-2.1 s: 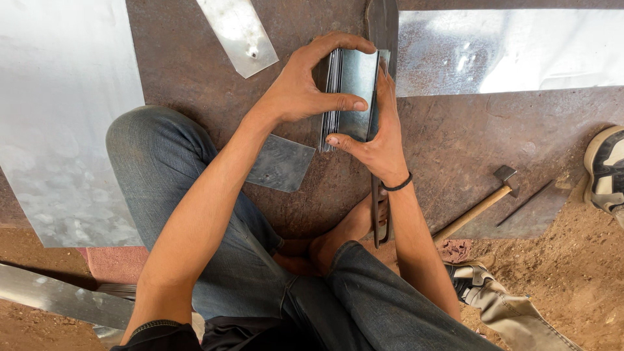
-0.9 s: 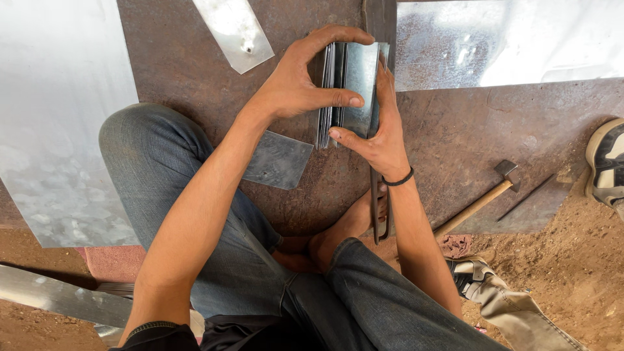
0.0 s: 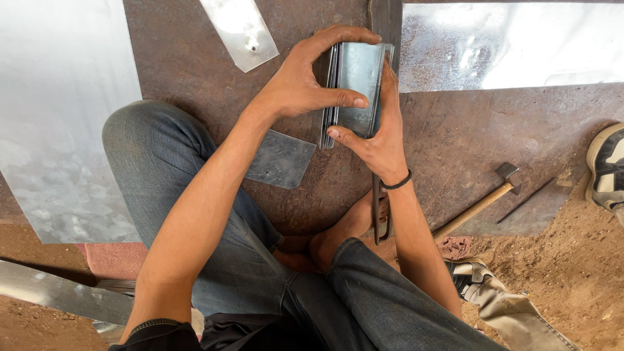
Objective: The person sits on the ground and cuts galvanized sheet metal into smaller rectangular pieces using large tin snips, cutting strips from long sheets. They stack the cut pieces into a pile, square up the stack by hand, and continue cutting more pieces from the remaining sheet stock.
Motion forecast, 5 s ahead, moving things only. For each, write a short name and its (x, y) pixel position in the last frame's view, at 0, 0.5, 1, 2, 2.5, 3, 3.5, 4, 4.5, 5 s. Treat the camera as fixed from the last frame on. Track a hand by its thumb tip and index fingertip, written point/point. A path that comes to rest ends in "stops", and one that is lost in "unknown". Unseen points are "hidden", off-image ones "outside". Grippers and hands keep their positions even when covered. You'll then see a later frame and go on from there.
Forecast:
stack of cut metal rectangles: (357, 91) (354, 91) (354, 90) (352, 91) (350, 89) (352, 89) (352, 91) (352, 90) (332, 94) (334, 74)
left hand: (362, 109)/(371, 44) (358, 110)/(368, 45) (356, 107)/(338, 46) (355, 107)/(340, 45) (356, 107)/(339, 48) (356, 111)/(342, 47) (355, 112)/(344, 49) (355, 113)/(361, 50) (363, 105)/(346, 58) (342, 80)/(312, 27)
right hand: (328, 131)/(380, 61) (329, 132)/(378, 64) (332, 130)/(380, 61) (349, 121)/(383, 63) (313, 136)/(376, 59) (318, 134)/(377, 62) (328, 131)/(375, 64) (315, 141)/(354, 72) (304, 142)/(350, 93) (350, 93)/(373, 66)

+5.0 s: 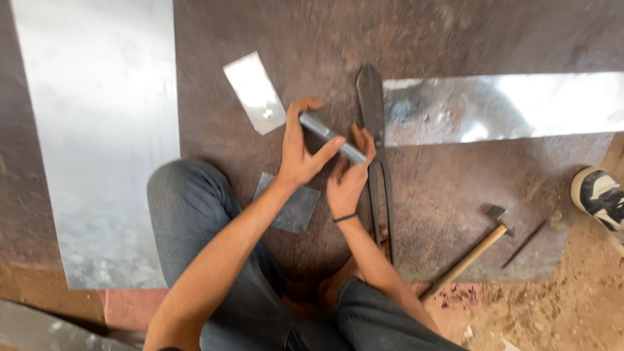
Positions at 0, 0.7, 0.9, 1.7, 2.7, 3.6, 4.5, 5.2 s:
stack of cut metal rectangles: (332, 138) (343, 137) (344, 135) (345, 133) (339, 130) (356, 121) (323, 113) (327, 116)
left hand: (339, 143)/(314, 105) (319, 129)/(327, 97) (321, 126)/(328, 97) (319, 124)/(327, 105) (322, 127)/(320, 117) (338, 126)/(325, 95) (334, 106)/(312, 91) (344, 131)/(323, 106)
right hand: (347, 153)/(363, 131) (356, 154)/(361, 141) (354, 151)/(362, 143) (350, 147)/(364, 141) (347, 143)/(361, 137) (344, 143)/(359, 131) (328, 146)/(340, 123) (326, 156)/(353, 111)

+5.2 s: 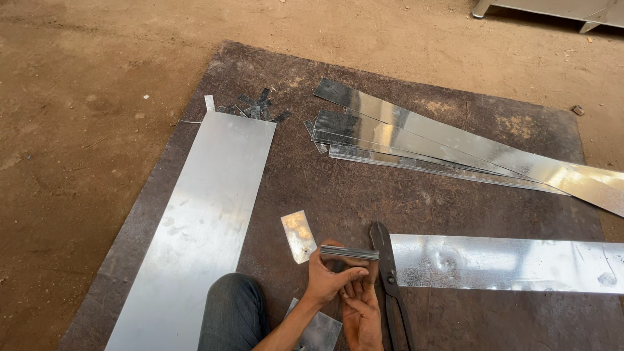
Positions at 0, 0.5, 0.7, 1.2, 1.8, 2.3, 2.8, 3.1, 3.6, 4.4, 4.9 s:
left hand: (361, 270)/(346, 252) (360, 264)/(346, 252) (352, 256)/(342, 244) (345, 253)/(337, 244) stops
right hand: (347, 295)/(370, 262) (344, 294)/(361, 265) (348, 283)/(353, 271) (346, 284)/(350, 283) (344, 286)/(349, 285) (344, 287)/(347, 288) stops

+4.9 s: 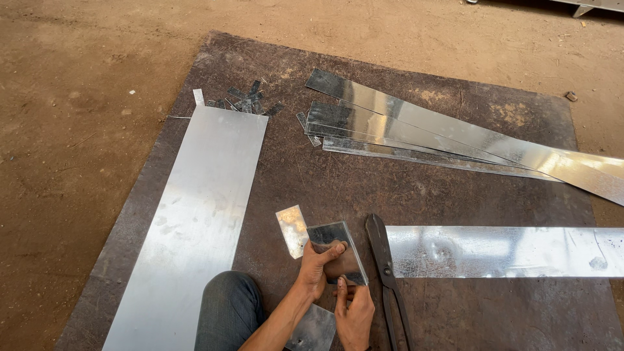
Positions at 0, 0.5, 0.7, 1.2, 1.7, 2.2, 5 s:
stack of cut metal rectangles: (337, 253) (337, 253) (337, 253) (337, 254) (337, 254) (338, 254) (288, 253)
left hand: (342, 247)/(334, 237) (342, 248)/(334, 238) (342, 248)/(334, 238) (342, 249)/(333, 238) (342, 248)/(334, 239) (342, 248)/(333, 238) (290, 272)/(284, 244)

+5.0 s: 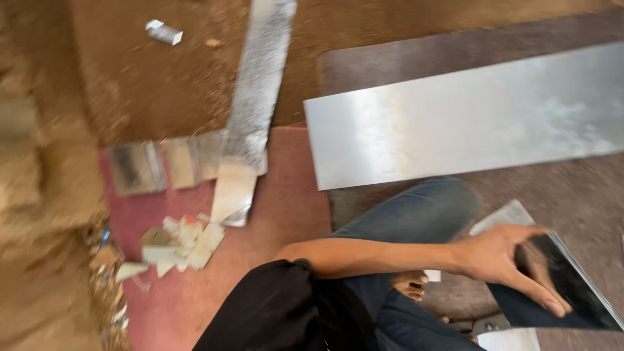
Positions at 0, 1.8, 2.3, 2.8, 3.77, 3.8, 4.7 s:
stack of cut metal rectangles: (554, 285) (139, 168) (136, 167) (136, 167) hidden hidden hidden
squarish metal template with hole: (430, 276) (430, 276) (430, 276) (430, 276) (417, 258) (415, 255) (441, 251)
long galvanized metal strip: (509, 341) (509, 341) (509, 341) (509, 341) (509, 341) (509, 341) outside
left hand: (548, 304)/(565, 279) (147, 164)/(117, 154) (160, 176)/(96, 160) (318, 225)/(294, 186) (391, 263)/(441, 276) (385, 259)/(438, 277) (466, 247)/(458, 240)

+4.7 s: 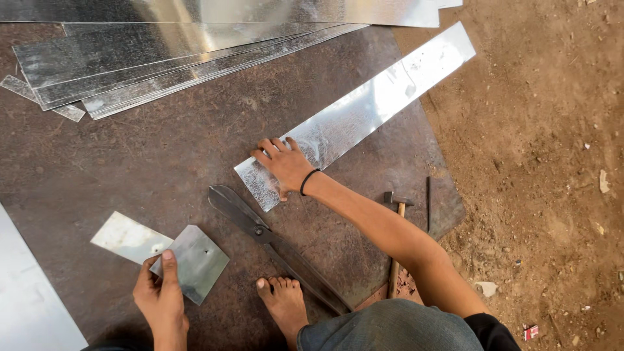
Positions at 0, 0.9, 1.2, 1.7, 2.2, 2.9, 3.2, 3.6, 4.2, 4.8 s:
squarish metal template with hole: (191, 264) (67, 261) (56, 269) outside outside stops
narrow shiny metal template with hole: (131, 240) (131, 240) (131, 240) (124, 225) (148, 262) (225, 224) (233, 216) (226, 224) stops
long galvanized metal strip: (361, 113) (333, 141) (323, 155) (328, 153) (328, 153) (331, 153) (336, 146) (332, 149) (338, 143) (335, 152)
left hand: (169, 254)/(168, 254) (52, 298)/(42, 302) (32, 316)/(29, 315) outside (129, 247)/(123, 247) (230, 205)/(205, 204) (233, 197)/(214, 198) (218, 206)/(199, 205) (224, 204)/(202, 206) (219, 206)/(208, 205)
right hand: (284, 200)/(253, 153) (228, 237)/(216, 193) (223, 241)/(209, 214) (137, 251)/(133, 213) (159, 261)/(159, 245) (253, 215)/(243, 198) (283, 244)/(287, 224) (288, 255)/(255, 175) (247, 283)/(177, 305) (248, 263)/(233, 237)

